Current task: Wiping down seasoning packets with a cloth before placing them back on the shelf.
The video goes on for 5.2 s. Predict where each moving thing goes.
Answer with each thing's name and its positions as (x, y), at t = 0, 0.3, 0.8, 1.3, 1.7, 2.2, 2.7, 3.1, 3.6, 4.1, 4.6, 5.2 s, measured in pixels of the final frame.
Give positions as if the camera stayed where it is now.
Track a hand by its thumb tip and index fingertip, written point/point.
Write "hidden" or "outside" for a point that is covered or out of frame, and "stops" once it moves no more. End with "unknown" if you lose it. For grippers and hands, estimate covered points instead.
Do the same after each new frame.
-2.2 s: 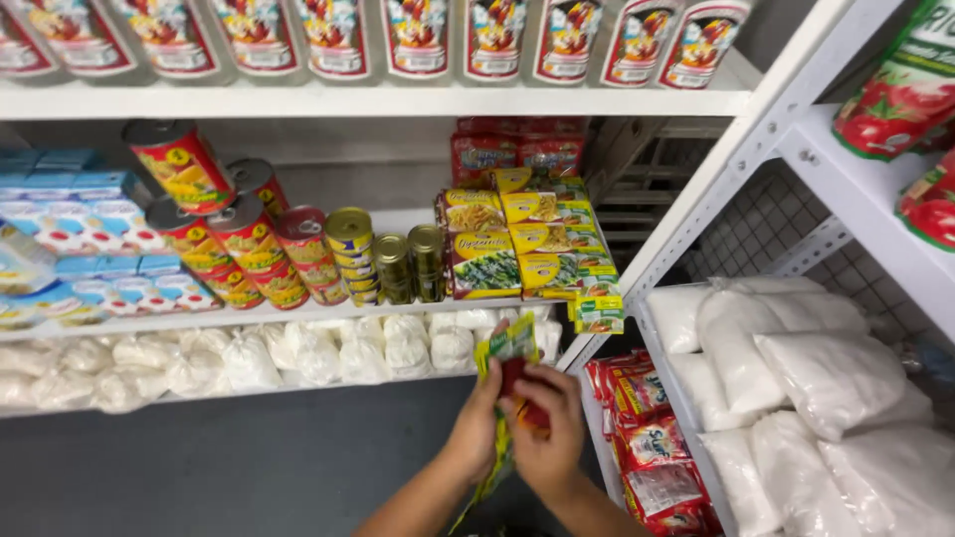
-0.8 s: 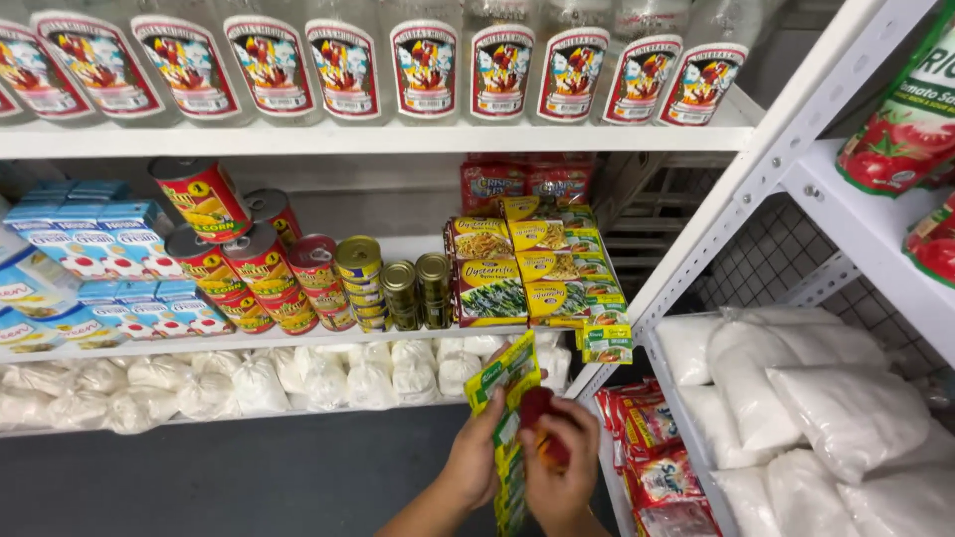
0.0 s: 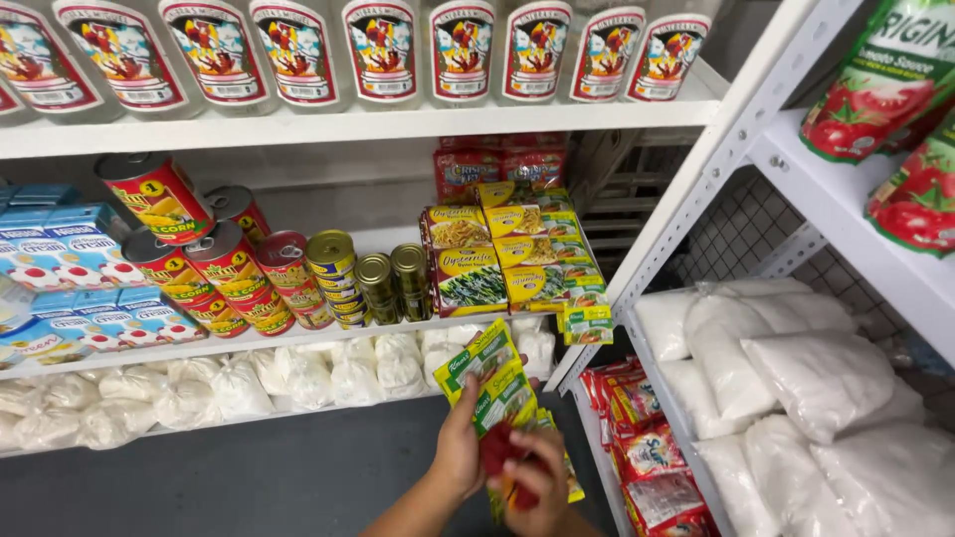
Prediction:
strip of yellow-green Knorr seasoning packets: (492, 388) (486, 387) (492, 409) (490, 389) (497, 398) (488, 444) (478, 426) (485, 422) (482, 405) (478, 390) (480, 407) (479, 399)
dark red patterned cloth: (509, 459) (501, 464) (546, 425) (504, 459) (545, 456) (546, 437) (529, 402) (518, 412) (498, 429) (487, 434) (521, 414) (521, 408)
left hand: (466, 378)/(510, 364) (462, 376)/(503, 364) (465, 385)/(509, 362) (460, 383)/(497, 368) (472, 368)/(518, 365) (449, 403)/(502, 392) (447, 394)/(488, 382) (444, 379)/(503, 372) (446, 372)/(500, 363) (473, 377)/(499, 384) (469, 371)/(515, 363) (457, 363)/(509, 363)
right hand: (488, 476)/(508, 464) (481, 479)/(500, 466) (535, 428)/(552, 409) (485, 474)/(501, 458) (545, 451)/(524, 403) (538, 423)/(525, 379) (521, 394)/(536, 363) (507, 413)/(513, 379) (493, 449)/(494, 420) (479, 469)/(474, 428) (507, 417)/(521, 385) (509, 415)/(519, 386)

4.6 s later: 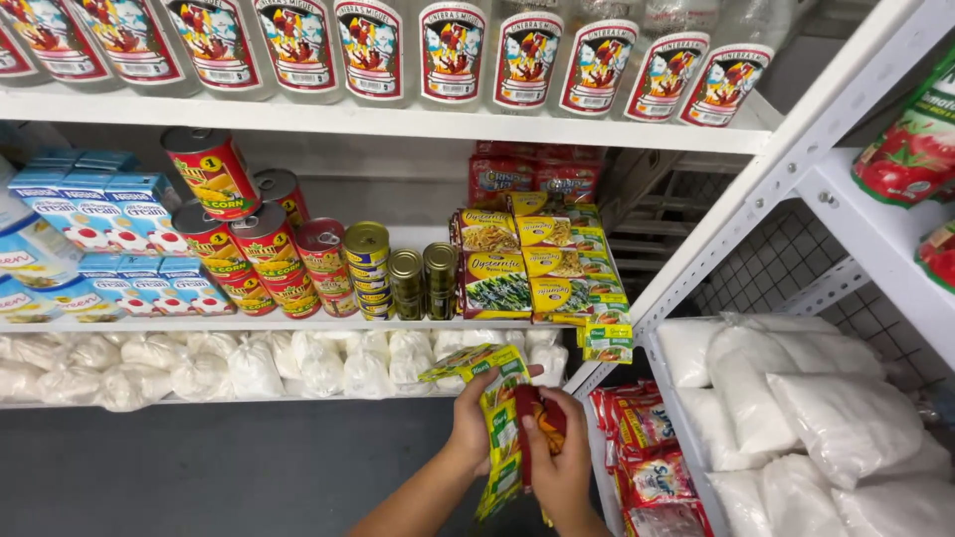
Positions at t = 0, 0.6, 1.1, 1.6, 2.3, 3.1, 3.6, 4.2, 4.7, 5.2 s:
strip of yellow-green Knorr seasoning packets: (500, 410) (500, 403) (503, 387) (488, 396) (504, 404) (508, 382) (530, 397) (522, 350) (520, 364) (528, 364)
dark red patterned cloth: (542, 422) (542, 416) (502, 450) (539, 415) (542, 462) (535, 426) (577, 411) (548, 429) (584, 412) (531, 462)
left hand: (492, 373)/(538, 371) (481, 365)/(532, 370) (473, 361)/(511, 352) (462, 369)/(511, 360) (477, 355)/(521, 344) (478, 381)/(534, 368) (518, 378)/(562, 375) (478, 310)/(530, 301) (470, 320)/(526, 308) (475, 326)/(530, 311)
right hand: (528, 423)/(544, 393) (528, 422)/(542, 394) (489, 468)/(495, 440) (526, 423)/(538, 394) (543, 465)/(558, 427) (512, 435)/(534, 412) (563, 421)/(577, 391) (533, 439)/(537, 411) (576, 405)/(591, 392) (515, 463)/(521, 446)

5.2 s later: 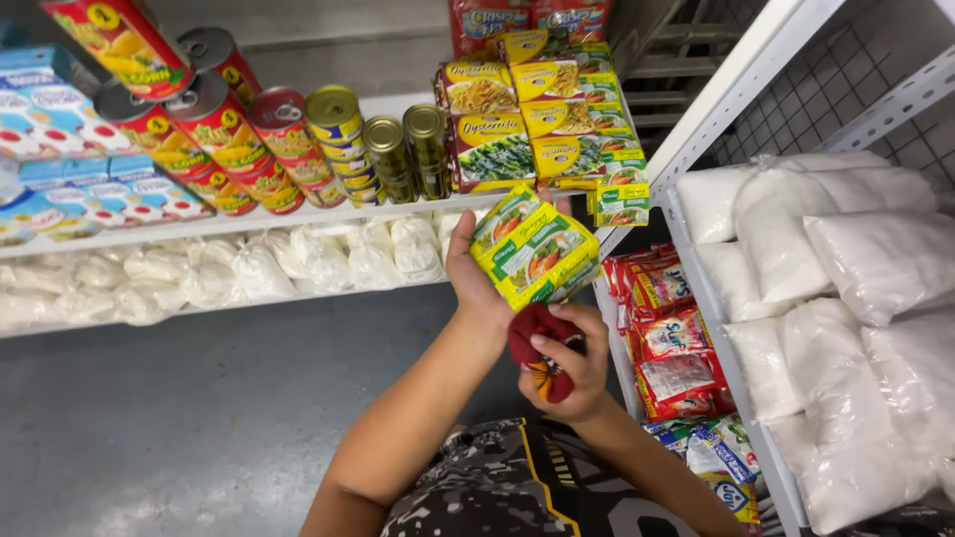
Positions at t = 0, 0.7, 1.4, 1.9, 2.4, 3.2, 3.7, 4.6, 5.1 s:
strip of yellow-green Knorr seasoning packets: (534, 251) (542, 275) (555, 269) (530, 279) (515, 316) (543, 262) (524, 261) (541, 257) (566, 244)
dark red patterned cloth: (542, 349) (552, 367) (570, 362) (610, 322) (595, 335) (614, 324) (563, 337) (563, 311) (561, 297)
left hand: (471, 214)/(532, 192) (486, 232)/(555, 216) (499, 231)/(569, 209) (486, 227)/(535, 207) (453, 257)/(493, 255) (511, 327)/(514, 284) (500, 294)/(509, 200) (527, 293)/(546, 223) (515, 246)/(563, 208)
right hand: (525, 352)/(529, 334) (529, 382)/(544, 363) (549, 372)/(572, 350) (628, 305)/(618, 286) (576, 336)/(583, 296) (605, 313)/(589, 240) (541, 358)/(542, 279) (527, 313)/(563, 273) (533, 298)/(547, 283)

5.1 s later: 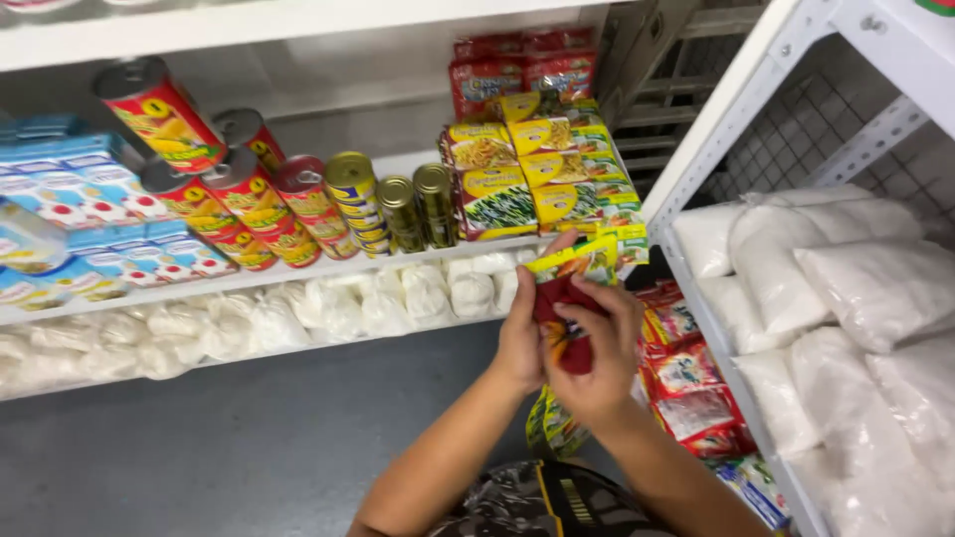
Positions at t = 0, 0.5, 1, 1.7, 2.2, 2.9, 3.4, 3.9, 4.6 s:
strip of yellow-green Knorr seasoning packets: (570, 272) (562, 300) (558, 299) (534, 273) (536, 286) (542, 286) (545, 277) (528, 286) (525, 303)
dark red patterned cloth: (567, 322) (615, 279) (609, 296) (565, 346) (603, 317) (588, 354) (565, 372) (560, 378) (586, 352)
left hand: (522, 274)/(567, 238) (509, 263)/(570, 222) (507, 263)/(573, 230) (454, 237)/(512, 189) (459, 241)/(517, 194) (462, 242)/(521, 200) (474, 246)/(528, 205) (455, 254)/(498, 213) (444, 228)/(511, 205)
right hand: (540, 324)/(554, 308) (591, 275)/(606, 257) (587, 286)/(601, 271) (543, 347)/(549, 328) (584, 309)/(598, 293) (567, 351)/(584, 337) (539, 374)/(560, 359) (536, 385)/(554, 366) (590, 337)/(608, 311)

